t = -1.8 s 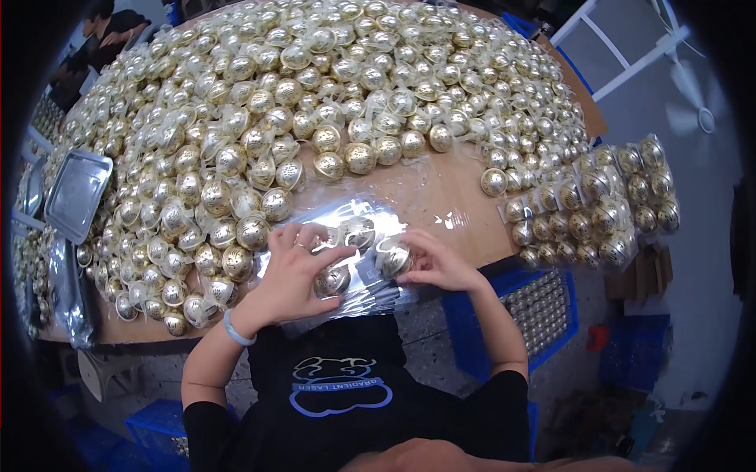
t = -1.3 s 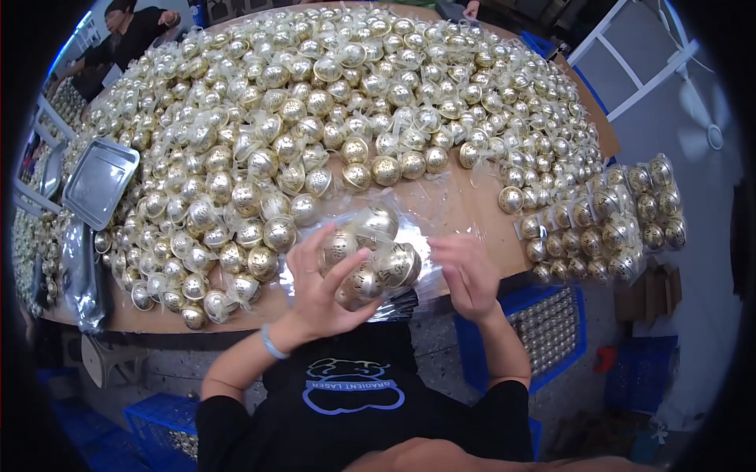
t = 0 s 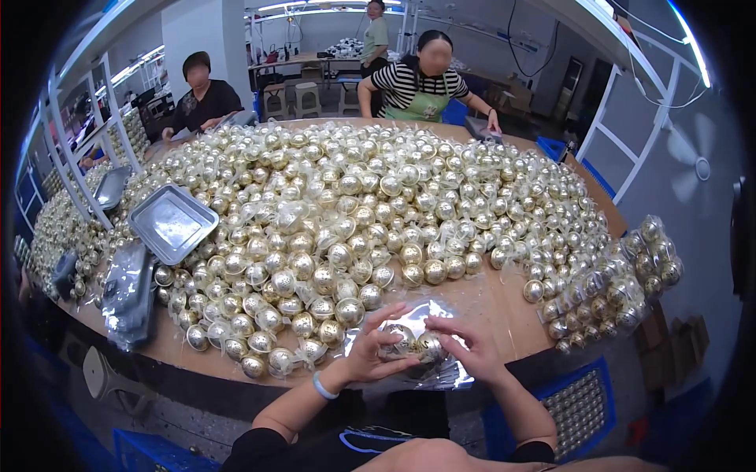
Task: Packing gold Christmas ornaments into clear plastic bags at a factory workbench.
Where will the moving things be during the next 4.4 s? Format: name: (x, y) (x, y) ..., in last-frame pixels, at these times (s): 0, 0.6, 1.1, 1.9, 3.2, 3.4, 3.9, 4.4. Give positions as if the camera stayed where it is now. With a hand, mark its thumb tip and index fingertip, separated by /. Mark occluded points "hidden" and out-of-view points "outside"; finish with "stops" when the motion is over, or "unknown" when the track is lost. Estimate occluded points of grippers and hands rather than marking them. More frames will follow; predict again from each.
clear plastic bag of gold ornaments: (411, 343) (419, 354) (421, 366) (430, 356) (493, 349) (596, 278) (623, 267) (623, 267)
left hand: (411, 362)/(400, 335) (420, 341)/(411, 320) (410, 352)/(410, 346) (409, 358)/(409, 347) (483, 335)/(488, 310) (454, 335)/(443, 295) (411, 339)/(413, 305) (464, 310)/(471, 297)
right hand: (440, 344)/(431, 319) (455, 344)/(448, 322) (450, 363)/(448, 337) (439, 366)/(439, 340) (483, 368)/(504, 314) (631, 290)/(648, 267) (532, 335)/(552, 309) (494, 345)/(508, 329)

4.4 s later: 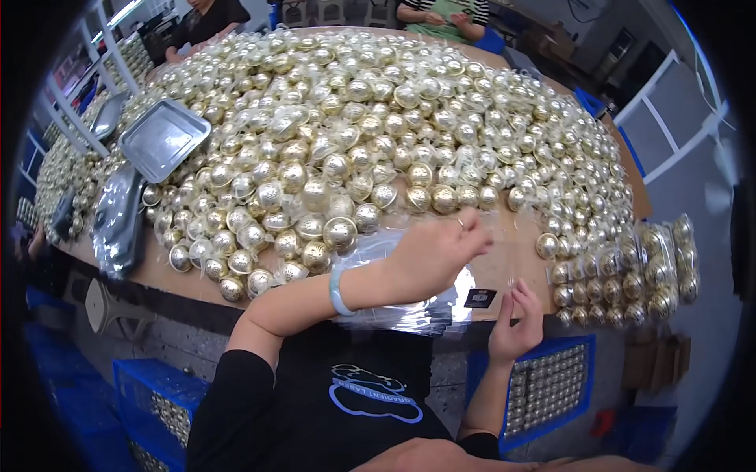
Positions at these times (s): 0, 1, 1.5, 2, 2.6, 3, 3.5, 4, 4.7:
clear plastic bag: (408, 289) (405, 288) (372, 327) (355, 322) (362, 305) (387, 308) (368, 312) (395, 298) (364, 322)
small black label card: (480, 299) (437, 283) (356, 285) (322, 283) (342, 273) (349, 279) (358, 286) (366, 294) (306, 308)
left hand: (474, 256)/(484, 243) (439, 300)/(418, 248) (365, 316)/(347, 285) (361, 342)/(353, 300) (342, 299)/(341, 285) (369, 356)/(341, 313) (363, 371)/(329, 333) (390, 320)/(350, 330) (425, 357)/(390, 334)
right hand: (498, 302)/(516, 288) (462, 295)/(490, 281) (411, 341)/(421, 303) (380, 322)/(390, 290) (382, 298)/(386, 291) (386, 327)/(394, 311) (381, 335)/(389, 317) (406, 305)/(408, 300) (425, 341)/(418, 294)

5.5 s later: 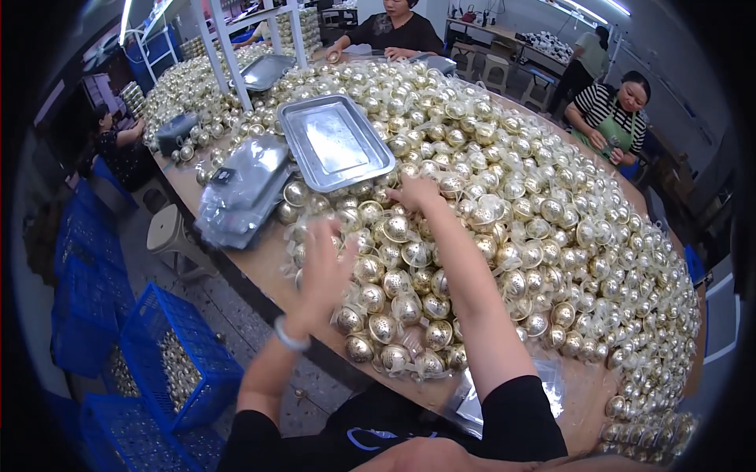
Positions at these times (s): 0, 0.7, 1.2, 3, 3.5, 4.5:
gold ball ornament: (410, 189) (572, 308) (569, 417) (494, 374) (487, 374) (485, 372)
gold ball ornament: hidden hidden hidden (536, 426) (469, 404) (468, 401)
gold ball ornament: hidden hidden hidden (532, 322) (532, 322) (583, 386)
left hand: (360, 253)/(341, 232) (399, 185)/(398, 159) (501, 324)/(529, 297) (463, 419)/(500, 394) stops
right hand: (384, 197)/(401, 181) (552, 327)/(576, 287) (551, 425)/(579, 404) (538, 435)/(552, 412) (478, 422)/(481, 400) (576, 396)/(592, 368)

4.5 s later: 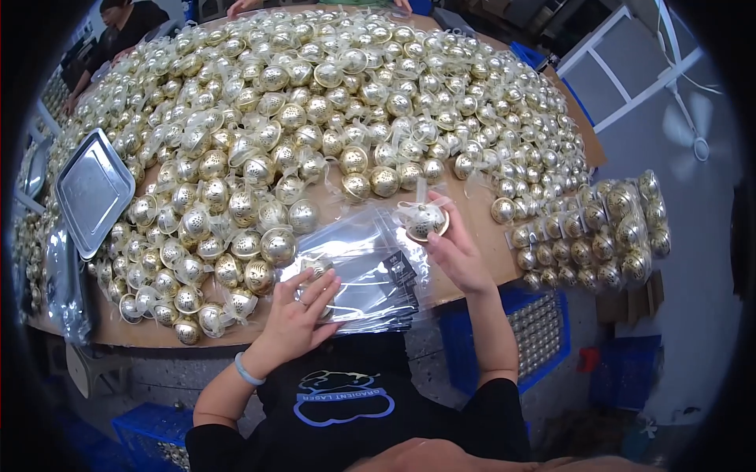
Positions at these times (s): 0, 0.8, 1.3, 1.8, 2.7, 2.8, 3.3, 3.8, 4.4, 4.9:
gold ball ornament: (425, 221) (409, 287) (374, 261) (357, 267) (351, 260) (352, 260) (346, 260) (338, 261) (344, 260) (345, 260)
gold ball ornament: (304, 216) (304, 216) (304, 216) (304, 216) (304, 216) (302, 213) (431, 208) (370, 286) (351, 294) (351, 294)
left hand: (333, 325)/(337, 282) (329, 328)/(343, 289) (335, 325)/(350, 287) (337, 323)/(354, 286) (345, 320)/(358, 282) (345, 319)/(358, 282) (338, 323)/(355, 279) (330, 325)/(350, 283) (345, 325)/(362, 286) (351, 323)/(364, 288)
right hand: (428, 235)/(430, 196) (421, 306)/(408, 270) (386, 276)/(386, 246) (372, 284)/(362, 255) (318, 225)/(333, 201) (297, 228)/(315, 202) (424, 234)/(433, 192) (383, 305)/(370, 272) (456, 169)/(477, 163) (455, 235)/(469, 207)

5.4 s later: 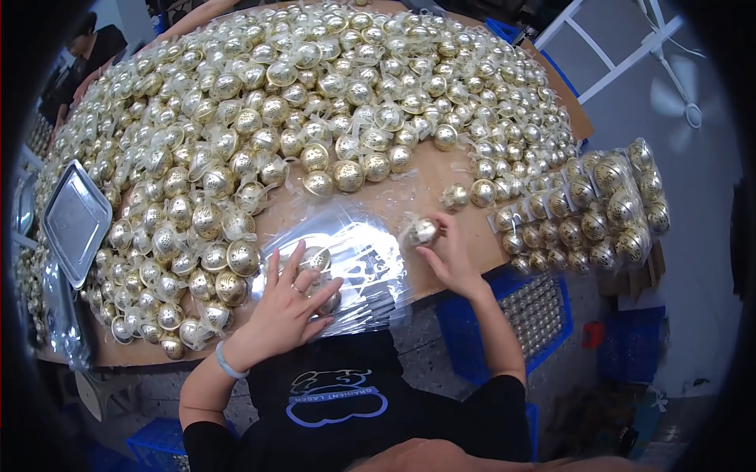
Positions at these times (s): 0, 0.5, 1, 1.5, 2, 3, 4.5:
clear plastic packing bag: (331, 277) (336, 274) (337, 277) (339, 275) (339, 276) (322, 294) (332, 297)
gold ball ornament: (424, 231) (342, 247) (346, 253) (343, 250) (343, 252) hidden hidden
gold ball ornament: (456, 197) (456, 197) (455, 206) (424, 252) (405, 259) hidden hidden
left hand: (329, 322)/(336, 282) (324, 321)/(346, 284) (326, 321)/(348, 283) (325, 314)/(343, 277) (325, 317)/(344, 276) (334, 322)/(284, 274) (293, 292)/(258, 248)
right hand: (420, 251)/(423, 224) (351, 268)/(357, 234) (434, 221)/(447, 190) (417, 275)/(429, 237) (405, 274)/(410, 237) (353, 334)/(345, 291) (354, 311)/(358, 269)

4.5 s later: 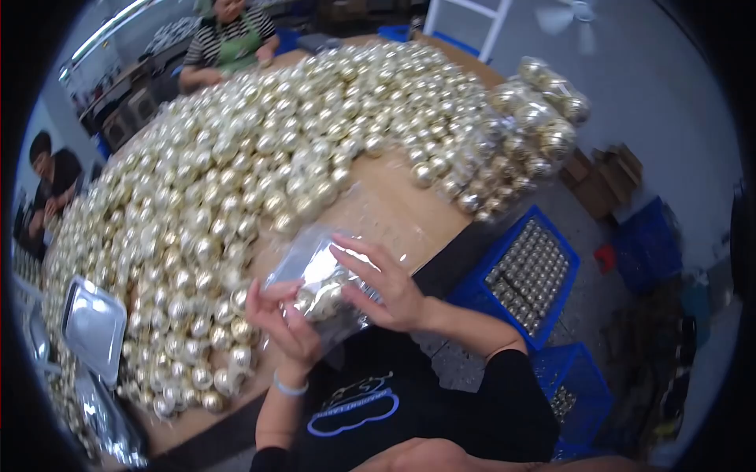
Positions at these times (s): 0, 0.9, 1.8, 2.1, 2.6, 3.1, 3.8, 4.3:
clear plastic packing bag: (321, 297) (315, 299) (399, 261) (559, 98) (546, 103) stops
clear plastic bag: hidden hidden hidden (328, 291) (328, 291) (328, 291) (331, 292) (317, 322)
small black label card: hidden hidden hidden (353, 266) hidden hidden hidden (282, 307)
left hand: (289, 305)/(251, 279) (313, 331)/(297, 333) (366, 260)/(338, 220) (328, 289)/(292, 261) (341, 298)/(306, 252) (363, 279)/(349, 272) (363, 293)/(325, 262) (287, 343)/(234, 298)
right hand: (342, 301)/(328, 264) (345, 305)/(343, 295) (431, 266)/(433, 187) (602, 105)/(586, 108) (354, 270)/(369, 237) (399, 292)/(380, 268) (368, 273)/(377, 246) (351, 349)/(354, 293)

